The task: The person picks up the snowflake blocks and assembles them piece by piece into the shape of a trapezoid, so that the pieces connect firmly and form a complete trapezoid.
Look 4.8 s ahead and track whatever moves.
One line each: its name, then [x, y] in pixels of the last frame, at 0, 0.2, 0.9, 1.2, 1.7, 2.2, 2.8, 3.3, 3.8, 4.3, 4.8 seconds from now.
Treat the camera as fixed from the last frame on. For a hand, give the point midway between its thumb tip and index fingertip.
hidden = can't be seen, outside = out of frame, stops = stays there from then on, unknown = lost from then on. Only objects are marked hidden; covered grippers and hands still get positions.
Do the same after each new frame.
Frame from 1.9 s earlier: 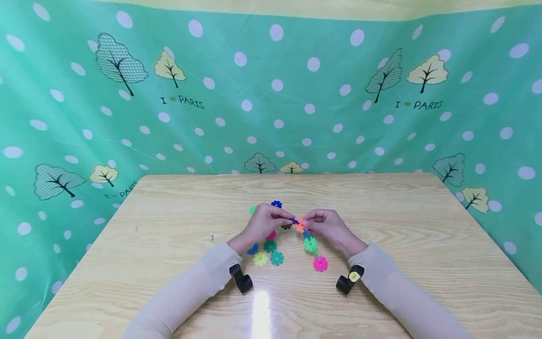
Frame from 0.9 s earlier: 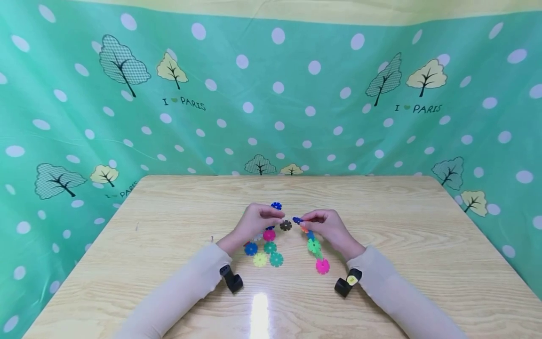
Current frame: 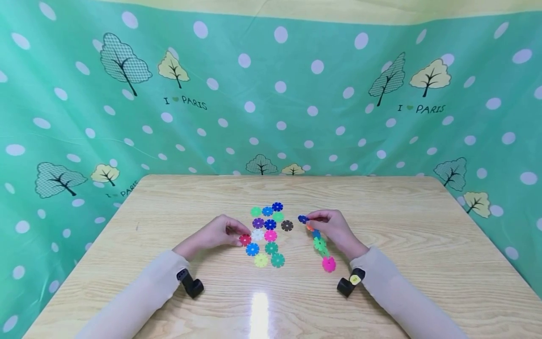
red snowflake block: [245, 240] [245, 239] [243, 236] [254, 227] [284, 218] [289, 216] [290, 216] [292, 218] stops
left hand: [242, 241] [242, 241] [242, 240] [252, 230] [281, 219] [289, 216] stops

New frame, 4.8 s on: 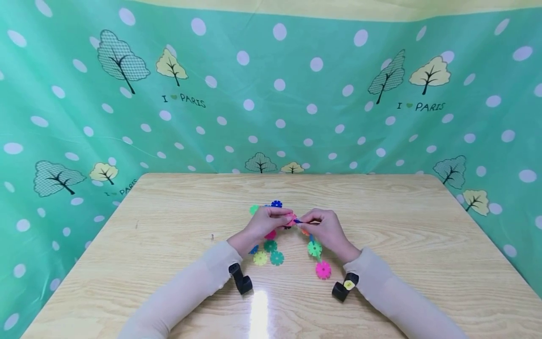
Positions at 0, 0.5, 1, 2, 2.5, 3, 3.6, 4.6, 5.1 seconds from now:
light green snowflake block: [254, 210] [254, 210] [254, 210] [255, 210] [250, 212] [249, 213] [272, 214] [284, 215] [286, 215]
left hand: [289, 216] [259, 218] [247, 210] [251, 210] [247, 211] [246, 213] [269, 215] [280, 216] [281, 216]

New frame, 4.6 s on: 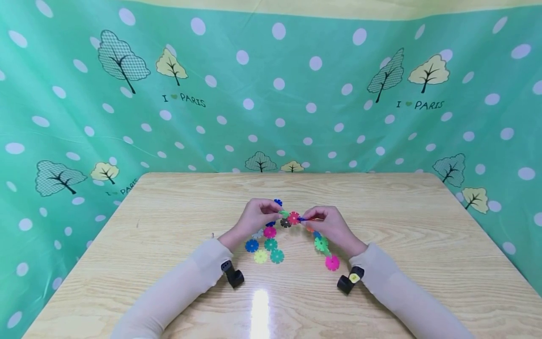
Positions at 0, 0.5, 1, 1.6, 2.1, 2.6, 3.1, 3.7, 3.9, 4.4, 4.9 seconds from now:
red snowflake block: [294, 218] [294, 219] [297, 219] [298, 220] [299, 222] [302, 220] [303, 222] [304, 222] stops
light green snowflake block: [284, 214] [286, 213] [289, 214] [292, 214] [290, 216] [295, 215] [296, 215] stops
left hand: [280, 215] [281, 214] [284, 214] [287, 216] [279, 215] [251, 235] [247, 245] [248, 247] [248, 250] stops

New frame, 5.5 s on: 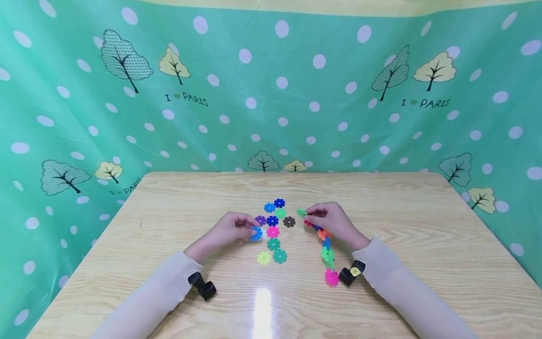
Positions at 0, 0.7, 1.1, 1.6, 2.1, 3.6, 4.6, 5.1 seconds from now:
blue snowflake block: [256, 234] [286, 211] [291, 208] [293, 210] [294, 208] [298, 212] stops
left hand: [254, 232] [283, 207] [289, 203] [291, 204] [292, 203] [296, 205] [265, 209] [255, 216]

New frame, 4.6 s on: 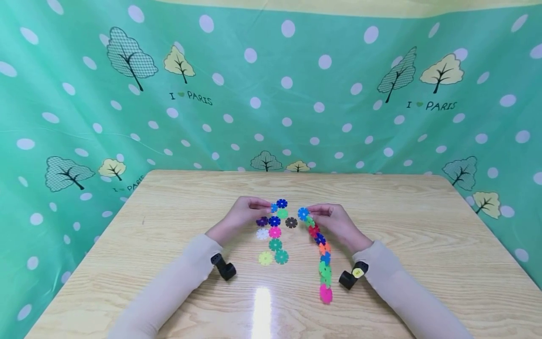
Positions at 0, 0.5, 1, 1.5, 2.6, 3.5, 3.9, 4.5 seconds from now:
multicolored chain of snowflake blocks: [324, 250] [325, 251] [324, 251] [319, 253] [302, 269] [288, 276] [277, 273] [270, 275]
red snowflake block: [313, 231] [314, 230] [314, 230] [313, 231] [305, 247] [297, 258] [291, 262] hidden
light green snowflake block: [309, 222] [310, 223] [310, 223] [309, 222] [307, 237] [304, 249] [300, 256] [296, 265]
blue snowflake block: [303, 214] [304, 214] [304, 213] [304, 213] [308, 226] [308, 238] [305, 246] [302, 254]
purple snowflake block: [262, 221] [262, 221] [262, 221] [258, 221] [277, 232] [292, 244] [291, 250] [290, 259]
left hand: [268, 209] [258, 216] [257, 221] [257, 224] [273, 231] [288, 243] [286, 246] [287, 256]
right hand: [307, 215] [307, 215] [307, 215] [307, 214] [307, 227] [307, 239] [305, 248] [304, 261]

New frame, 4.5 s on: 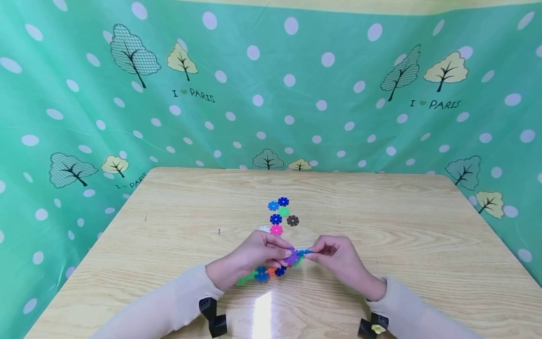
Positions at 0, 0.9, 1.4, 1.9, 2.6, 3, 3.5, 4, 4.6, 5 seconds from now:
multicolored chain of snowflake blocks: [272, 272] [272, 272] [279, 276] [280, 276] [281, 274] [282, 273] [284, 269] stops
red snowflake block: hidden hidden [294, 266] [295, 266] [296, 264] [297, 263] stops
light green snowflake block: [297, 263] [298, 264] [304, 264] [305, 265] [306, 263] [306, 262] [308, 257] [309, 255] [308, 257] [307, 259]
blue snowflake block: [304, 252] [306, 252] [313, 254] [315, 253] [315, 250] [315, 249] [318, 246] [318, 244] [318, 245] [319, 249]
purple snowflake block: [291, 257] [294, 255] [301, 256] [303, 257] [304, 254] [304, 252] [306, 248] stops
pale yellow snowflake block: [267, 257] [267, 257] [267, 257] [268, 256] [263, 254] [261, 251] [269, 240] [291, 245] [295, 246] [297, 247]
left hand: [289, 254] [288, 251] [265, 249] [264, 257] [262, 257] [258, 251] [266, 240] [286, 246] [290, 247] [293, 248]

